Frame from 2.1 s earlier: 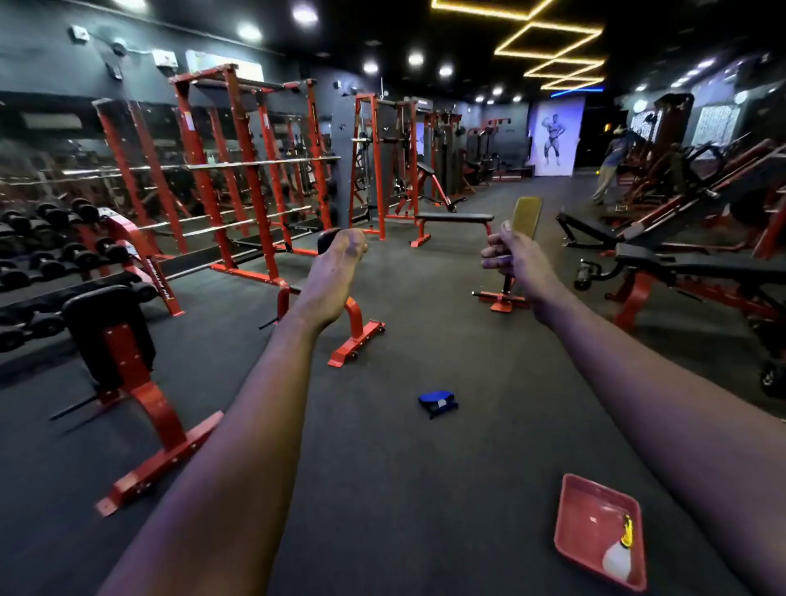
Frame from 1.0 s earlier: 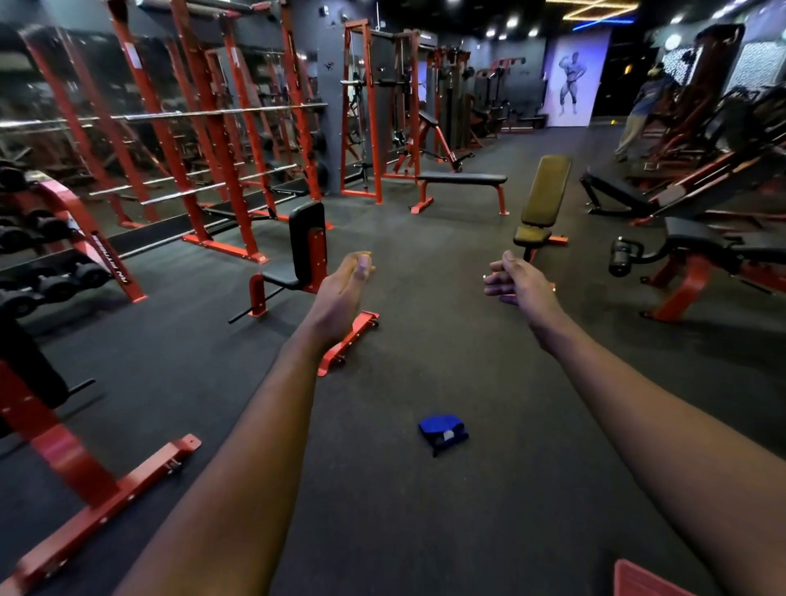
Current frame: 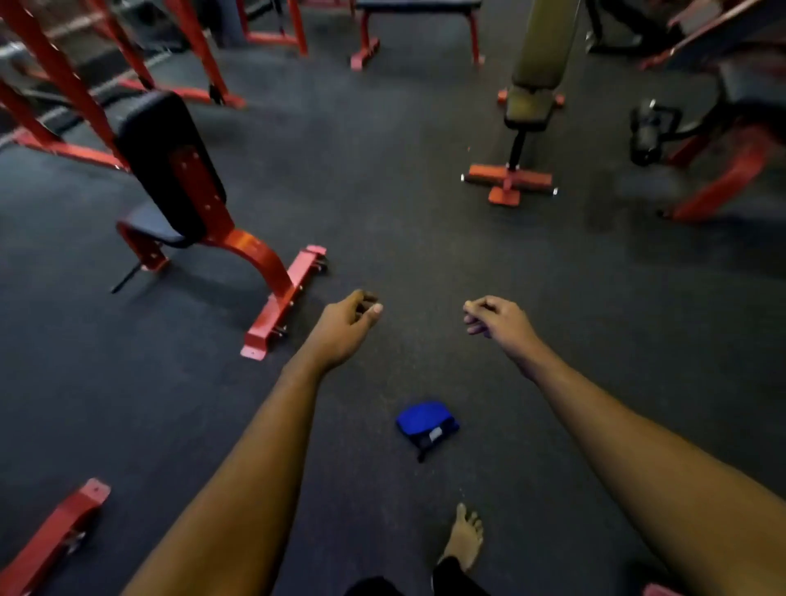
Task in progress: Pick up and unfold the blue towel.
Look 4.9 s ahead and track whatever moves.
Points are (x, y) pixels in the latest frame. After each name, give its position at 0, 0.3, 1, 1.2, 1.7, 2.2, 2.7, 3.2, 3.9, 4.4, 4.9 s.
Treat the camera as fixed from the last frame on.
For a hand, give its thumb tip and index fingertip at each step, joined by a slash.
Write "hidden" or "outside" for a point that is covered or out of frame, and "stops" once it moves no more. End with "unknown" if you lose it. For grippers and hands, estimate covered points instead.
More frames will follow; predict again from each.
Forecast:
blue towel: (426, 424) (426, 424) (423, 413) (423, 395) (440, 278) (457, 159) (435, 126) (436, 72) (423, 101) (443, 140) (446, 137)
left hand: (379, 307)/(377, 303) (400, 353)/(399, 354) (401, 409)/(402, 409) (402, 381)/(402, 382) (443, 259)/(432, 256) (430, 89)/(426, 80) (399, 20)/outside outside outside (429, 11)/(446, 0) (437, 15)/outside
right hand: (467, 307)/(465, 316) (456, 380)/(455, 378) (446, 408)/(444, 404) (437, 381)/(435, 379) (453, 241)/(456, 243) (495, 91)/(480, 82) (549, 41)/(575, 20) (560, 11)/(536, 36) (556, 26)/(539, 30) (467, 33)/(464, 11) (445, 13)/outside

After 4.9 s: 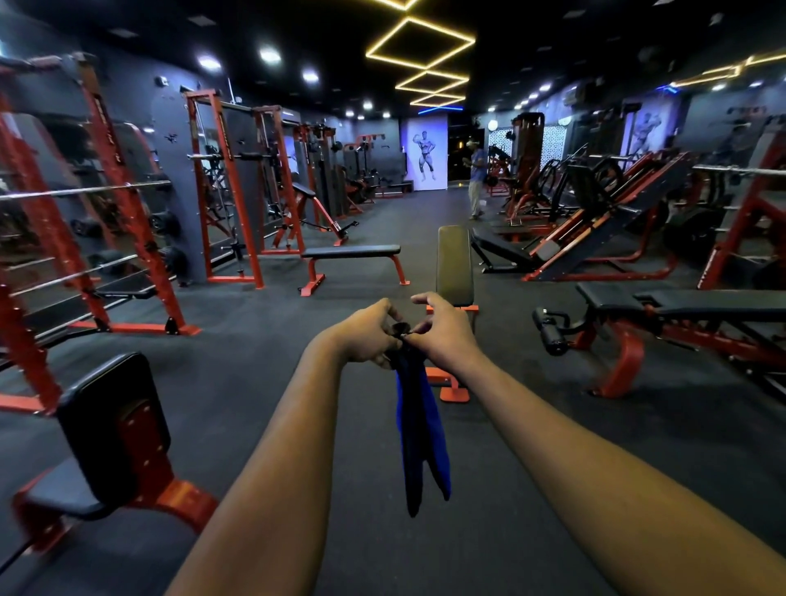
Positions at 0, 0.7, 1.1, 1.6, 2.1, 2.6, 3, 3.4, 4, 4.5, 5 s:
blue towel: (419, 424) (401, 428) (436, 421) (416, 387) (412, 383) (429, 362) (427, 335) (422, 365) (427, 358) (430, 367) (470, 374)
left hand: (398, 345)/(403, 321) (374, 329)/(386, 315) (367, 388)/(373, 365) (384, 325)/(386, 318) (392, 354)/(390, 330) (370, 334)/(365, 337) (342, 284)/(341, 300) (362, 280)/(347, 287) (390, 301)/(395, 283) (400, 322)/(400, 298) (429, 327)/(425, 329)
right hand: (402, 341)/(412, 301) (413, 349)/(400, 303) (452, 331)/(435, 331) (475, 345)/(457, 335) (430, 296)/(426, 298) (479, 274)/(474, 289) (513, 269)/(505, 284) (466, 285)/(469, 298) (431, 316)/(423, 308) (457, 313)/(448, 320) (487, 311)/(479, 329)

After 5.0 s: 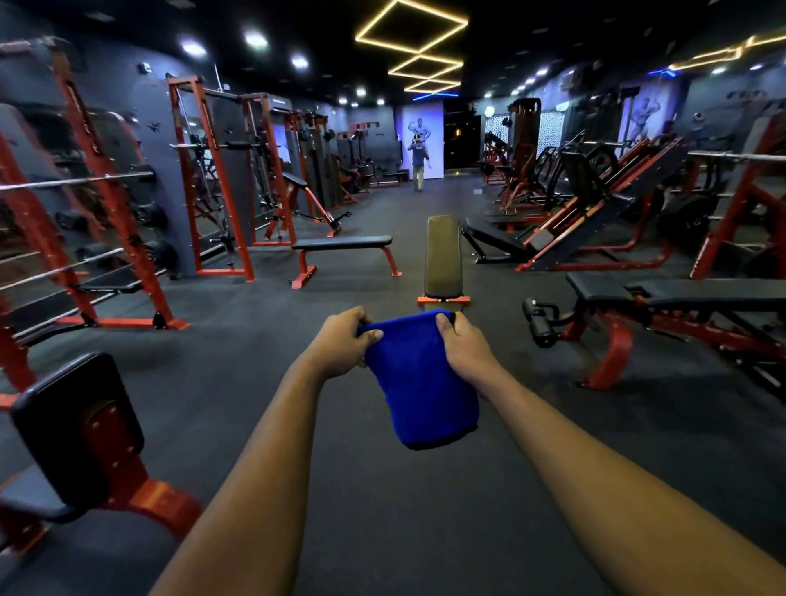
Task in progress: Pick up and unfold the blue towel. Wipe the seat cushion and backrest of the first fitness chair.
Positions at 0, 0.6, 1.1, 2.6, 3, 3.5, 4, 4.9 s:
blue towel: (421, 380) (379, 320) (361, 279) (402, 255) (405, 274) (424, 295) (436, 311) (442, 315)
left hand: (377, 329)/(373, 332) (347, 285)/(348, 284) (340, 256)/(342, 255) (402, 243)/(404, 240) (410, 267)/(412, 263) (434, 287)/(436, 287) (430, 313)/(444, 311) (438, 320)/(447, 319)
right hand: (440, 311)/(434, 330) (391, 275)/(390, 290) (373, 251)/(371, 262) (416, 249)/(414, 253) (415, 274)/(415, 277) (430, 297)/(430, 299) (446, 326)/(450, 331) (442, 330)/(448, 329)

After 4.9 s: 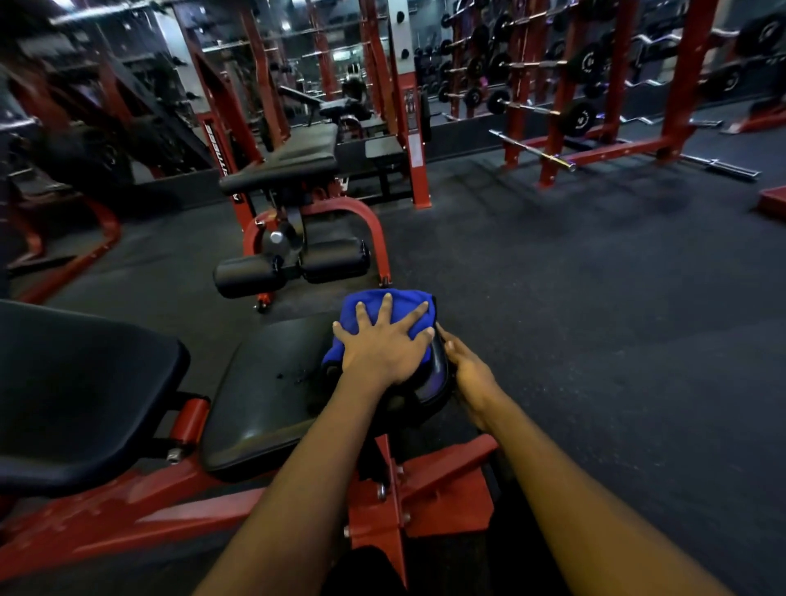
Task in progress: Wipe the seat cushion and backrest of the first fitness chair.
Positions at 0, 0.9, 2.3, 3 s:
blue towel: (383, 328) (399, 361) (398, 352) (393, 348)
left hand: (432, 329)/(424, 302) (453, 363)/(438, 326) (450, 349)/(437, 318) (261, 368)/(272, 366)
right hand: (445, 345)/(431, 330) (452, 358)/(433, 343) (476, 322)/(460, 323) (332, 360)/(382, 318)

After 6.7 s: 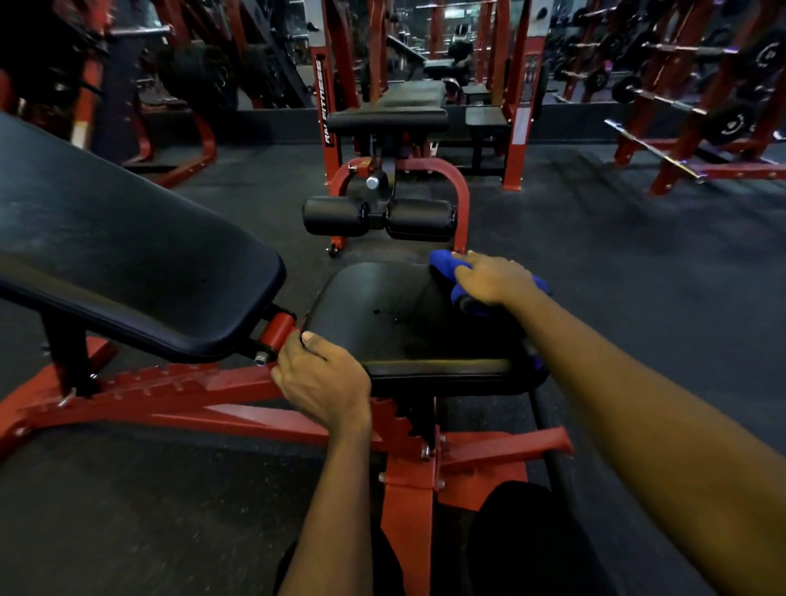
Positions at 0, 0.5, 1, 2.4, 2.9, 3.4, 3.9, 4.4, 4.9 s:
blue towel: (481, 285) (461, 283) (440, 280) (376, 276) (370, 280) (357, 284) (346, 291) (330, 316) (396, 280)

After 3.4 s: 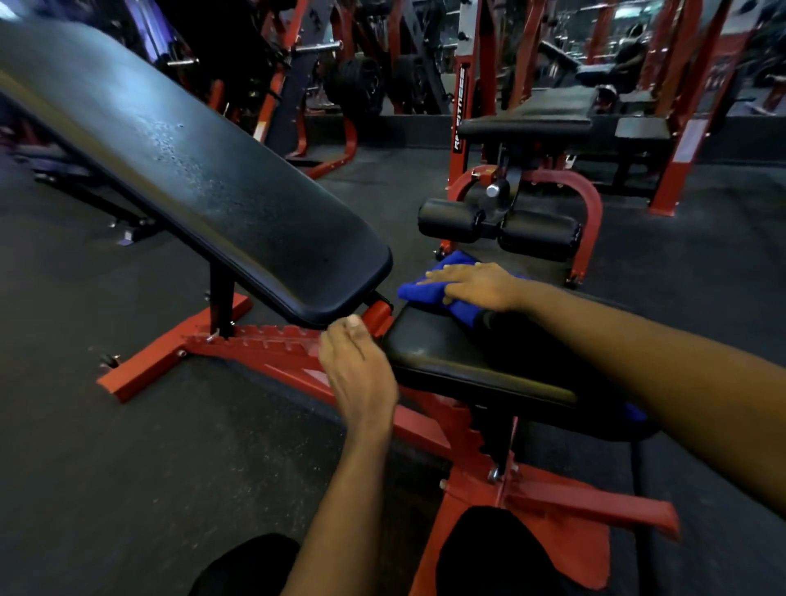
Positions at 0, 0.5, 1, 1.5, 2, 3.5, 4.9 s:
blue towel: (454, 289) (442, 294) (423, 314) (494, 292) (471, 339) (527, 353) (527, 298)
left hand: (349, 320)/(359, 325) (301, 295)/(256, 289) (311, 295)/(262, 293) (316, 300)/(261, 294) (300, 299)/(262, 296) (392, 300)/(403, 316) (354, 313)/(384, 317)
right hand: (443, 297)/(426, 280) (417, 297)/(411, 287) (380, 323)/(377, 312) (465, 287)/(465, 269) (450, 341)/(431, 310) (492, 345)/(489, 307) (495, 287)/(499, 268)

